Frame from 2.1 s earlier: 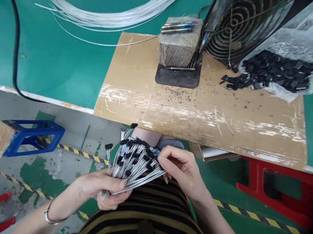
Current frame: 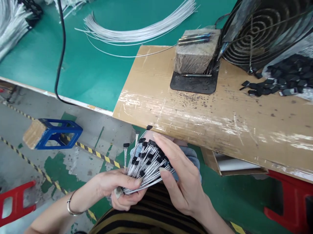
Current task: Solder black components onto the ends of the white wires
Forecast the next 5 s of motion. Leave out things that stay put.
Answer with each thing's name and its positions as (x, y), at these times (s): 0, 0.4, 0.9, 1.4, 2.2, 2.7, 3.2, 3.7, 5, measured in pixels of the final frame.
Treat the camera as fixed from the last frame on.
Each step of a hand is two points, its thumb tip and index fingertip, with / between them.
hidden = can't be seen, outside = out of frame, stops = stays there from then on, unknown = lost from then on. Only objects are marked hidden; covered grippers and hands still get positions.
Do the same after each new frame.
bundle of white wires with black connectors: (144, 168) (144, 168) (145, 173) (143, 176) (142, 179) (146, 182) (138, 191) (141, 191) (149, 221)
left hand: (142, 182)/(126, 200) (142, 183)/(127, 200) (140, 195)/(125, 208) (139, 199)/(125, 211) (138, 200)/(125, 212) (145, 201)/(132, 211) (147, 210)/(133, 210) (150, 207)/(144, 219) outside
right hand: (161, 171)/(155, 139) (164, 169)/(153, 143) (169, 174)/(161, 142) (169, 171)/(163, 143) (165, 184)/(149, 157) (170, 211)/(161, 126) (126, 168)/(113, 133) (127, 187)/(126, 177) (111, 151)/(143, 164)

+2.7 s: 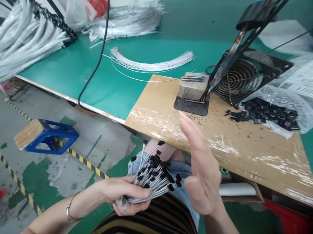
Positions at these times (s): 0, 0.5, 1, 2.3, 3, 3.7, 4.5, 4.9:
bundle of white wires with black connectors: (151, 181) (148, 182) (148, 185) (154, 211) (152, 204) (137, 206) (117, 156) (76, 129)
left hand: (151, 194)/(136, 208) (151, 205)/(136, 208) (153, 204)/(146, 219) outside (154, 231)/outside (153, 220)/(138, 226) (127, 145)/(122, 160) (84, 202)/(98, 182)
right hand: (179, 180)/(174, 128) (145, 157)/(138, 132) (144, 173)/(141, 168) (131, 147)/(150, 164) (135, 185)/(146, 173) (142, 208)/(110, 165) (97, 209)/(106, 181) (7, 150)/(81, 155)

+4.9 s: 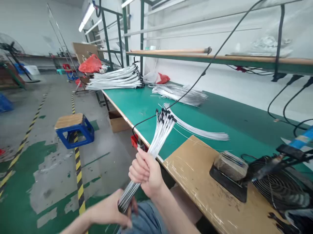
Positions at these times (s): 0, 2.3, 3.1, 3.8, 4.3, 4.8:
bundle of white wires with black connectors: (153, 151) (124, 94) hidden hidden hidden hidden
yellow sponge: outside outside outside outside (235, 182) (233, 190)
left hand: (137, 215)/(131, 203) (131, 96)/(127, 93) unknown

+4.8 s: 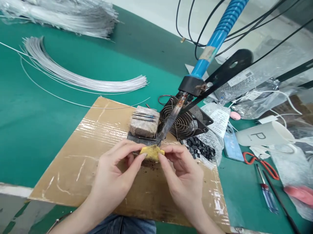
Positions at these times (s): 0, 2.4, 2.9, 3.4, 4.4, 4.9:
yellow sponge: (152, 153) (237, 192) stops
orange-handled scissors: (261, 163) (261, 163) (260, 163) (298, 196) (106, 169) (130, 154)
screwdriver with red and blue handle: (266, 190) (266, 190) (290, 200) outside (192, 161) (189, 159)
right hand: (160, 156)/(161, 153) (265, 193)/(272, 195) (261, 171)/(270, 168) (307, 205)/(309, 200) (193, 160)/(186, 168) (188, 157)/(180, 164)

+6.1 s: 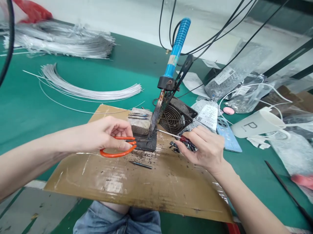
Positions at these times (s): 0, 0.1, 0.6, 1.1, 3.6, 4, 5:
orange-handled scissors: (122, 146) (122, 147) (120, 150) (125, 144) (93, 134) stops
screwdriver with red and blue handle: (181, 139) (181, 139) (180, 139) (186, 142) (165, 177) (174, 166) (174, 166)
metal soldering tip: (149, 138) (148, 139) (147, 141) (145, 140) (142, 137) stops
metal soldering tip: hidden hidden hidden hidden (147, 183) (158, 167) (159, 163)
left hand: (136, 149)/(128, 148) (136, 150)/(127, 150) (135, 155)/(126, 153) (120, 143)/(123, 146) (121, 175)/(137, 173) (145, 183)/(149, 189) (149, 186)/(154, 190)
right hand: (175, 139)/(182, 145) (175, 138)/(181, 145) (175, 138)/(179, 142) (183, 140)/(185, 143) (143, 190)/(146, 187) (156, 170)/(158, 174) (157, 170)/(156, 169)

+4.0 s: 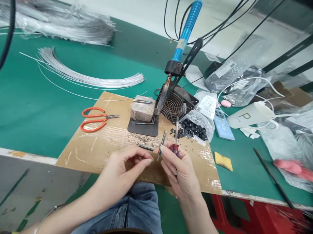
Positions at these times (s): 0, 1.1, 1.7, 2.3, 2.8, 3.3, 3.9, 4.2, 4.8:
screwdriver with red and blue handle: (176, 143) (176, 144) (176, 141) (175, 139) (171, 132) (168, 126) (168, 126) (168, 127) (184, 132)
metal soldering tip: (162, 144) (162, 142) (161, 140) (161, 140) (157, 130) (154, 123) (154, 123) (154, 122) (154, 120)
left hand: (149, 158)/(152, 164) (153, 161)/(157, 165) (155, 159)/(158, 161) (156, 160)/(157, 160) (153, 150)/(153, 149) (151, 141)/(150, 143) (153, 139)/(151, 141) (154, 140)/(151, 141) (156, 125)/(153, 128)
right hand: (161, 146)/(161, 152) (161, 146)/(159, 148) (159, 143)/(160, 145) (158, 142)/(160, 144) (152, 134)/(156, 133) (150, 128)/(152, 128) (150, 127)/(152, 128) (151, 127)/(151, 128) (180, 133)/(177, 133)

